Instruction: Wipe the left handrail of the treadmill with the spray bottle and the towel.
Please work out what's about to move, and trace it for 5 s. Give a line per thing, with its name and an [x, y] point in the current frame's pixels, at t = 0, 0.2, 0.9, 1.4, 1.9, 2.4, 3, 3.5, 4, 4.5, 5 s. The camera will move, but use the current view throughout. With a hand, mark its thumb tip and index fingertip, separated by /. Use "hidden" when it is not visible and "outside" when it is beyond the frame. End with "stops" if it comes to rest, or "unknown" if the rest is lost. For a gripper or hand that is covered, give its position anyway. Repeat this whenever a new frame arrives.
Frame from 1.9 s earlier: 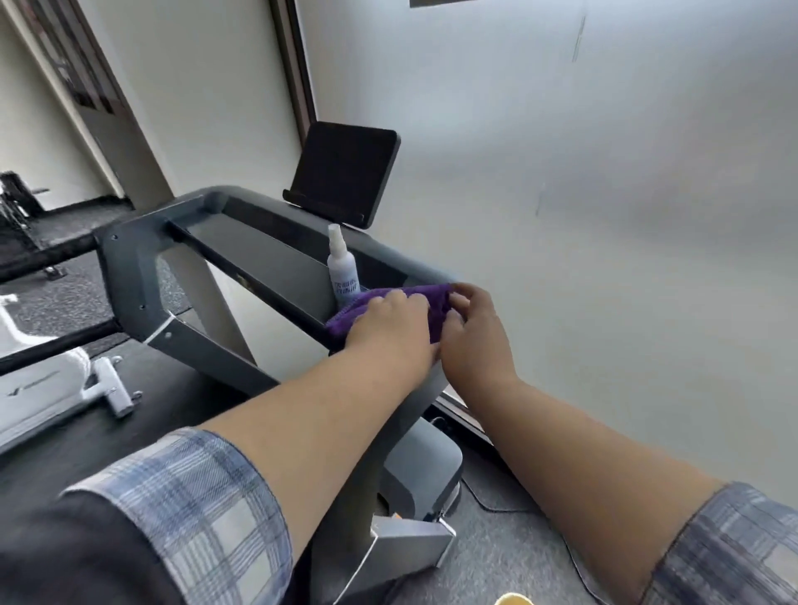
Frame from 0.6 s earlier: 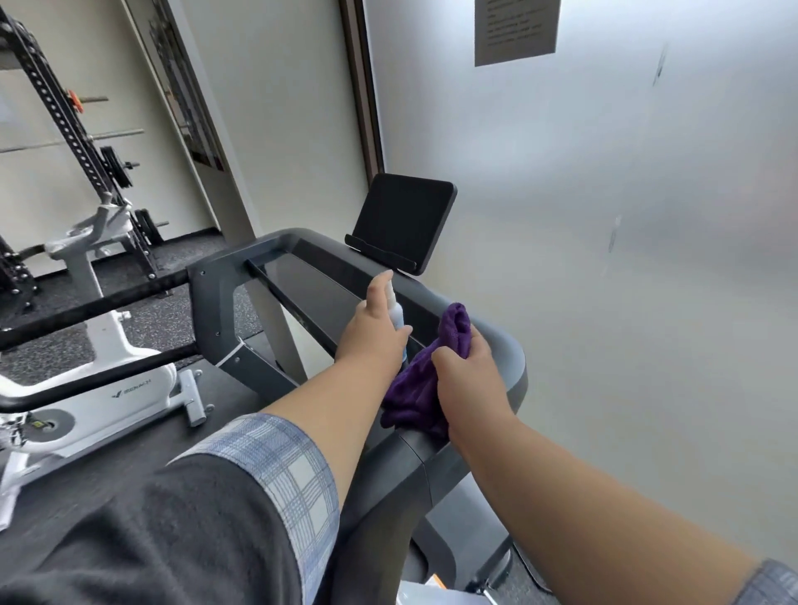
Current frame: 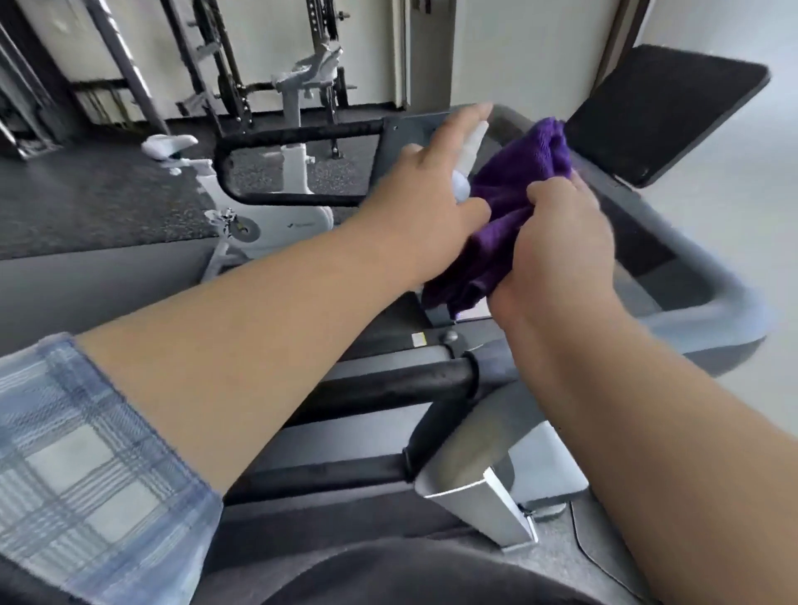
purple towel: [501, 215] [409, 246] [464, 332] [412, 396] [356, 403] [210, 410] [181, 428] [105, 415] [184, 403] [378, 401] [296, 404]
small white spray bottle: [459, 185] [362, 245] [356, 366] [255, 443] [232, 493] [142, 538] outside outside [6, 525] [163, 499] [131, 530]
left hand: [474, 202]/[487, 101] [379, 258]/[379, 162] [383, 367]/[369, 272] [274, 444]/[245, 352] [259, 478]/[198, 422] [180, 521]/[101, 472] [16, 543]/outside outside [37, 513]/outside [193, 480]/[146, 433] [159, 519]/[100, 463]
right hand: [529, 206]/[528, 172] [427, 241]/[409, 215] [451, 357]/[429, 297] [347, 374]/[345, 318] [332, 446]/[324, 341] [140, 454]/[188, 384] [79, 464]/[146, 373] outside/[13, 442] [113, 455]/[131, 404] [331, 398]/[361, 358] [226, 464]/[249, 372]

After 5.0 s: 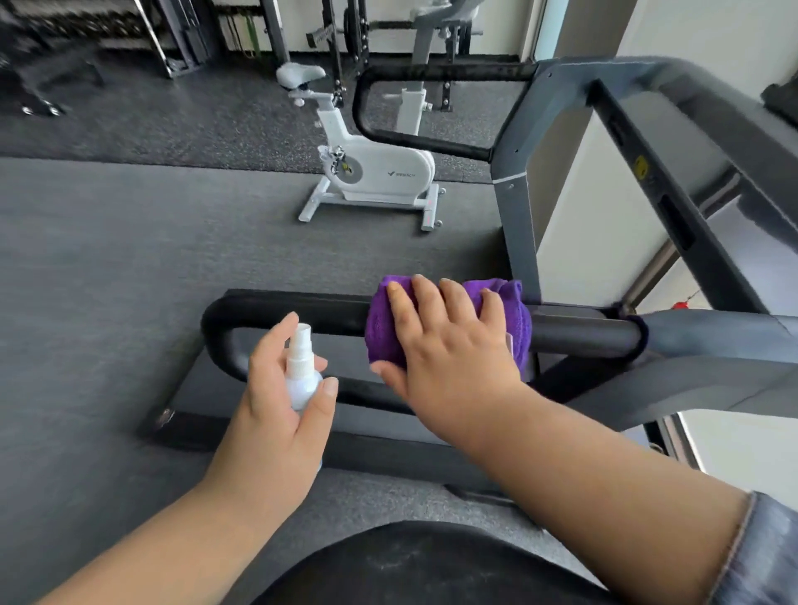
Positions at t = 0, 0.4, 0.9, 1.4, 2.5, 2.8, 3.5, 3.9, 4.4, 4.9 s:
purple towel: [446, 324] [445, 333] [326, 317] [262, 306] [256, 307] [245, 307] [346, 320] [517, 338] [514, 329] [535, 339]
small white spray bottle: [303, 389] [274, 415] [182, 434] [116, 454] [55, 452] [83, 427] [252, 434] [433, 461] [497, 501] [506, 504]
left hand: [330, 386]/[304, 324] [304, 406]/[273, 353] [214, 417]/[178, 364] [154, 438]/[107, 387] [89, 438]/[62, 386] [124, 411]/[90, 363] [293, 426]/[269, 374] [459, 455]/[469, 406] [520, 486]/[533, 433] [528, 486]/[543, 434]
right hand: [379, 360]/[406, 285] [416, 359]/[428, 283] [262, 342]/[286, 277] [205, 350]/[210, 309] [217, 345]/[212, 315] [193, 350]/[192, 324] [331, 355]/[325, 270] [502, 365]/[503, 279] [475, 364]/[480, 290] [512, 364]/[515, 290]

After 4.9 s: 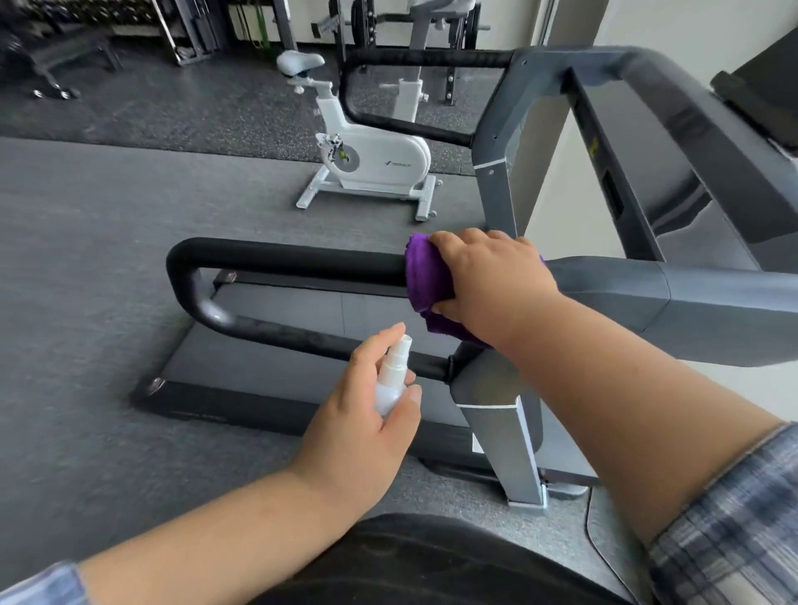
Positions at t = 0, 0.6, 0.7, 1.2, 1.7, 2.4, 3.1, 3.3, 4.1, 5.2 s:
purple towel: [455, 283] [376, 259] [352, 256] [233, 255] [226, 264] [222, 268] [231, 261] [286, 265] [389, 268] [212, 256]
small white spray bottle: [389, 393] [293, 352] [257, 338] [80, 318] [34, 319] [42, 318] [101, 296] [162, 302] [250, 295] [41, 316]
left hand: [417, 387]/[416, 331] [330, 352]/[319, 292] [294, 339]/[280, 280] [113, 321]/[94, 262] [68, 319]/[49, 261] [77, 312]/[38, 269] [147, 305]/[111, 250] [204, 314]/[180, 259] [281, 306]/[275, 244] [83, 321]/[53, 261]
right hand: [433, 304]/[440, 240] [298, 286]/[355, 245] [276, 276]/[336, 243] [164, 270]/[211, 237] [171, 296]/[188, 282] [174, 313]/[183, 292] [191, 268]/[236, 226] [244, 275]/[291, 232] [321, 257]/[376, 250] [157, 295]/[163, 276]

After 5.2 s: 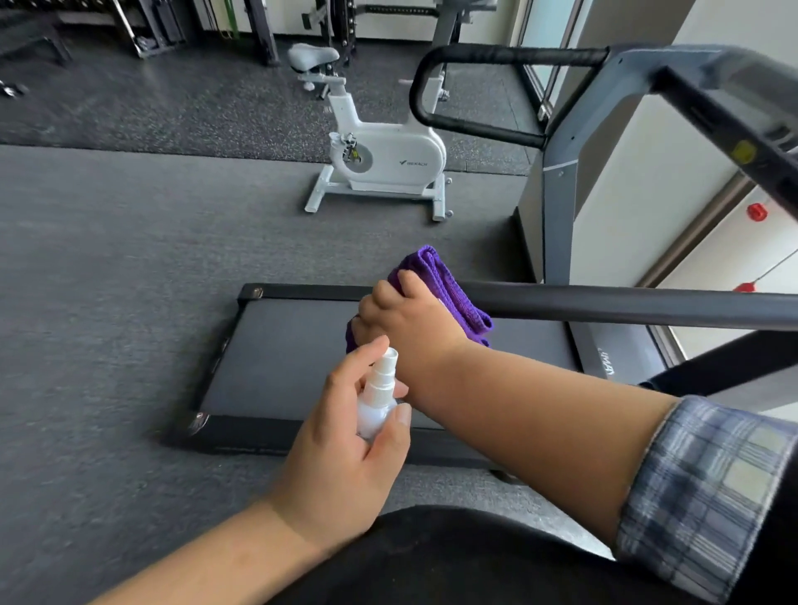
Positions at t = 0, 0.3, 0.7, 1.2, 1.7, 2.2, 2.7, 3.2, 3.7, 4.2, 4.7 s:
purple towel: [430, 297] [462, 293] [637, 316] [769, 318] [661, 318] [594, 415] [625, 430] [761, 437] outside outside outside
small white spray bottle: [375, 414] [460, 392] [626, 379] [727, 365] [530, 321] [458, 330] [483, 309] [660, 299] outside [797, 334] outside
left hand: [406, 410]/[394, 341] [486, 399]/[487, 330] [642, 387]/[666, 318] [736, 375]/[765, 299] [544, 316]/[560, 258] [488, 330]/[486, 272] [521, 317]/[510, 254] [680, 324]/[688, 269] outside outside outside
right hand: [373, 349]/[362, 324] [445, 324]/[442, 261] [614, 315]/[625, 269] [726, 326]/[746, 275] [629, 344]/[617, 298] [579, 436]/[561, 369] [619, 455]/[598, 385] [755, 456]/[728, 387] outside outside outside/[789, 252]

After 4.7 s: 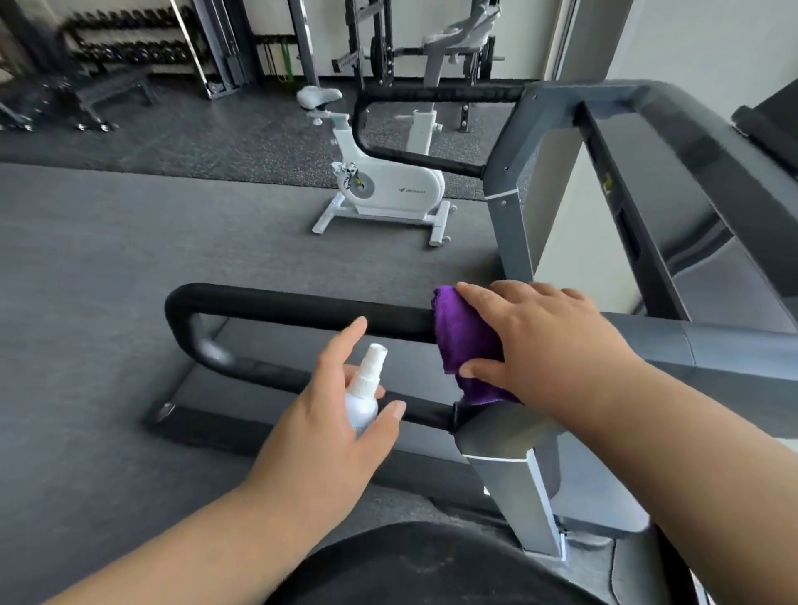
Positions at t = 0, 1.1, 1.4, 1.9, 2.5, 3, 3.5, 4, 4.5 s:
purple towel: [480, 343] [299, 314] [299, 321] [196, 307] [188, 307] [196, 301] [170, 325] [178, 332] [206, 338]
small white spray bottle: [360, 405] [286, 405] [172, 367] [108, 361] [57, 371] [37, 370] [14, 370] outside [7, 389]
left hand: [402, 411]/[371, 329] [319, 404]/[312, 344] [202, 366]/[199, 306] [131, 359]/[136, 310] [90, 365]/[73, 320] [72, 363]/[42, 318] [45, 362]/[29, 318] [22, 381]/[1, 333] [52, 383]/[10, 339]
right hand: [454, 361]/[459, 273] [271, 335]/[284, 265] [265, 332]/[300, 272] [163, 313]/[208, 264] [146, 332]/[165, 303] [159, 338]/[168, 325] [149, 338]/[164, 315] [159, 346]/[168, 341] [175, 352]/[193, 342]

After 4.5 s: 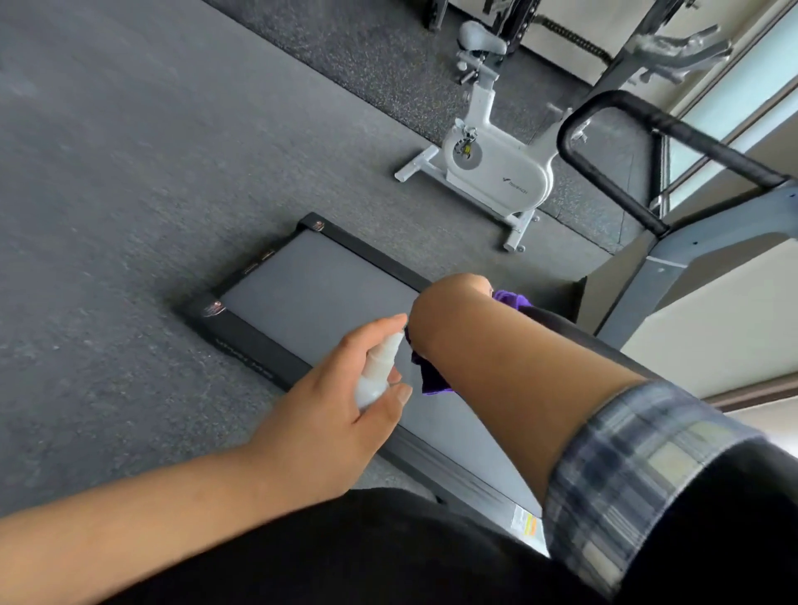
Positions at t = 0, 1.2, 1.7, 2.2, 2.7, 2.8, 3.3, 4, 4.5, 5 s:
purple towel: [461, 343] [543, 344] [612, 377] [795, 492] outside outside outside outside [728, 433] [650, 385]
small white spray bottle: [372, 387] [485, 401] [652, 501] outside outside outside outside outside outside [597, 472]
left hand: [405, 390]/[413, 330] [509, 418]/[543, 353] [657, 515]/[701, 440] outside outside outside outside outside outside [614, 484]/[657, 425]
right hand: [423, 344]/[433, 335] [510, 301]/[534, 263] [616, 337]/[611, 339] outside/[777, 434] [787, 503]/outside [783, 511]/outside [772, 523]/outside [779, 518]/outside [682, 457]/[723, 400] [589, 394]/[626, 357]

